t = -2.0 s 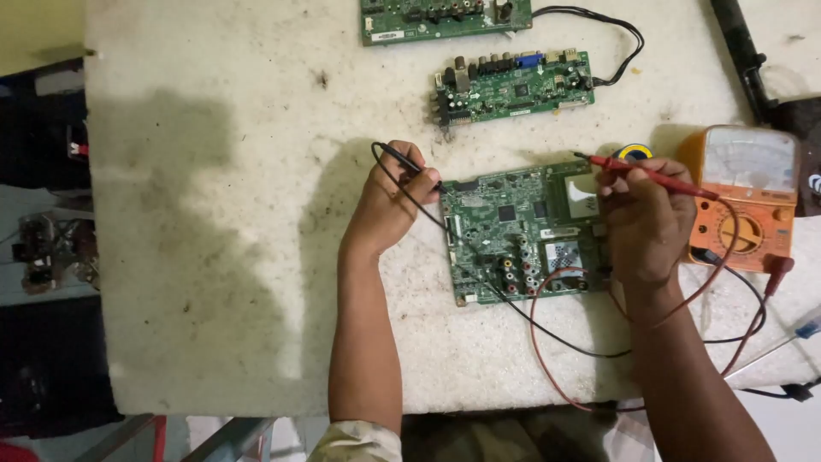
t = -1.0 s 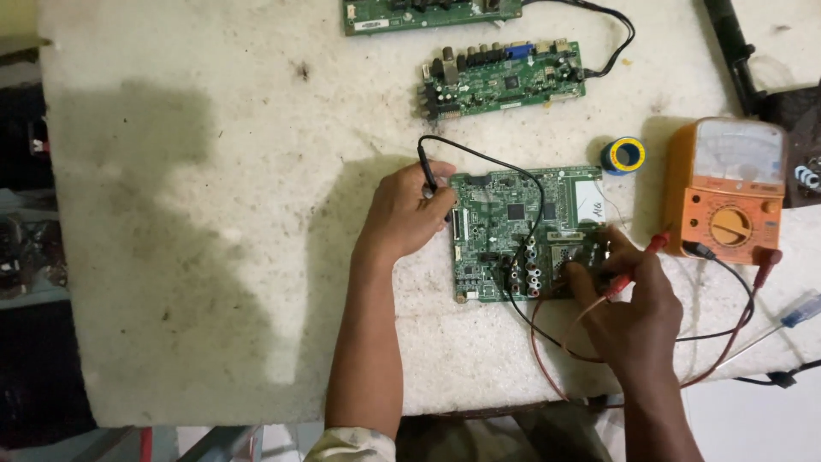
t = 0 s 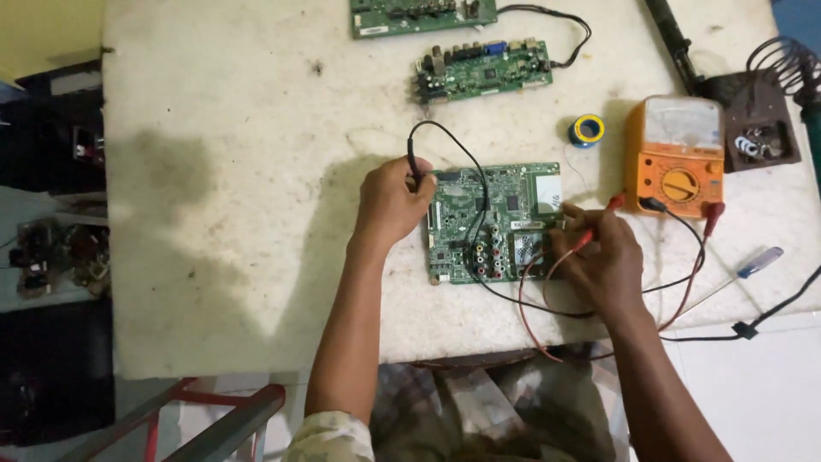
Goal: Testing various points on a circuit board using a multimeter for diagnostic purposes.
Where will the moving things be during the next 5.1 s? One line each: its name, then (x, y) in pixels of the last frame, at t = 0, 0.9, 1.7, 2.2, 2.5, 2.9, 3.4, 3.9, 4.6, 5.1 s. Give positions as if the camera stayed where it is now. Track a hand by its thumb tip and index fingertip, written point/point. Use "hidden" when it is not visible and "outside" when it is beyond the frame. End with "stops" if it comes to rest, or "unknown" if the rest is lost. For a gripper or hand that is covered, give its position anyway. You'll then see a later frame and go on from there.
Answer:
red multimeter probe: (590, 234) (578, 128) (655, 152) (647, 240) (645, 233) (638, 240) (632, 244) (417, 295) (390, 255) (410, 243)
black multimeter probe: (414, 167) (397, 263) (398, 255) (398, 255) (397, 249) (630, 155) (658, 210) (640, 252) (636, 221) (630, 228)
left hand: (429, 180)/(430, 174) (409, 246)/(408, 230) (411, 243)/(411, 227) (414, 237)/(414, 227) (410, 238)/(407, 224) (590, 190)/(602, 177) (545, 236)/(564, 198) (453, 277)/(448, 268) (418, 236)/(407, 233) (429, 225)/(420, 207)
right hand: (552, 233)/(576, 229) (575, 126)/(578, 137) (622, 157)/(642, 146) (622, 237)/(639, 228) (621, 227)/(641, 219) (589, 252)/(591, 220) (590, 233)/(598, 216) (605, 283)/(630, 280) (598, 226)/(624, 214) (586, 226)/(613, 221)

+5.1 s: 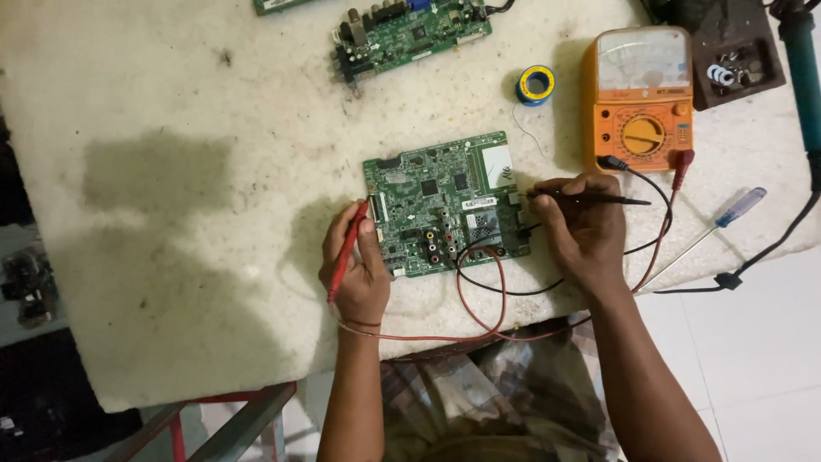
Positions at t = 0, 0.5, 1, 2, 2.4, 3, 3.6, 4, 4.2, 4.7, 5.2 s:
red multimeter probe: (349, 249) (344, 249) (349, 250) (355, 248) (352, 253) (362, 250) (368, 246) stops
left hand: (368, 225)/(354, 207) (362, 226)/(357, 210) (366, 229)/(360, 211) (371, 227)/(365, 211) (368, 227)/(363, 211) (373, 223)/(365, 207) (379, 221)/(369, 205) stops

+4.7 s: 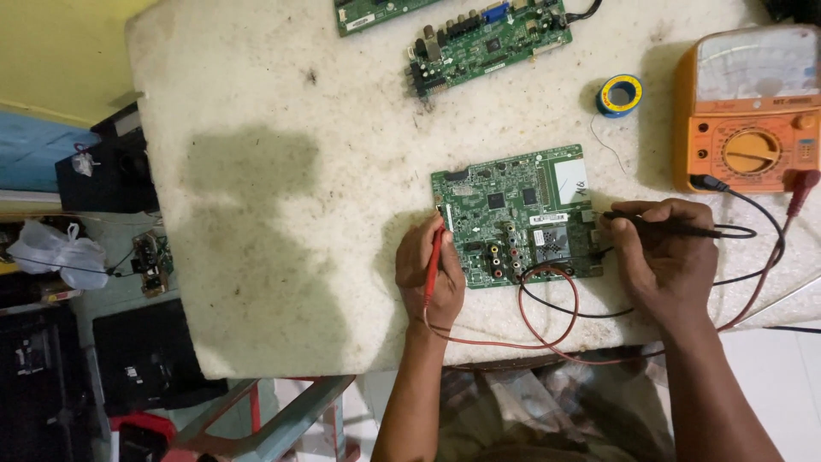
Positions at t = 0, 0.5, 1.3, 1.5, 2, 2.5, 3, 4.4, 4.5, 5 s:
red multimeter probe: (434, 259) (434, 257) (430, 253) (415, 253) (402, 219) (420, 221) stops
black multimeter probe: (667, 226) (667, 225) (665, 213) (672, 209) (643, 163) (663, 168) (654, 174) (646, 173) stops
left hand: (445, 237)/(441, 220) (445, 236)/(441, 219) (445, 228)/(439, 215) (432, 234)/(431, 215) (417, 197)/(419, 182) (431, 202)/(428, 187) stops
right hand: (621, 224)/(653, 218) (623, 222)/(656, 217) (620, 208)/(651, 201) (634, 205)/(672, 202) (609, 165)/(643, 158) (631, 167)/(656, 162) (612, 170)/(631, 166) stops

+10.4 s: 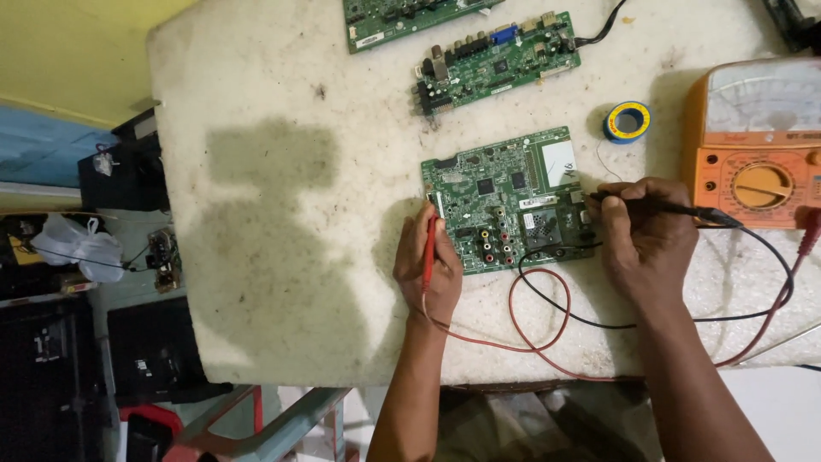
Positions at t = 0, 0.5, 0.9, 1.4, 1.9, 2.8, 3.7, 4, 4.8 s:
red multimeter probe: (428, 246) (415, 256) (423, 235) (416, 232) (402, 266) (408, 252) (420, 253) (427, 251) (424, 247)
left hand: (439, 227)/(430, 209) (406, 229)/(413, 211) (429, 205)/(427, 207) (427, 205)/(433, 217) (410, 233)/(398, 200) (427, 217)/(423, 202) (435, 222)/(428, 211) (442, 223)/(440, 215) (440, 217)/(429, 208)

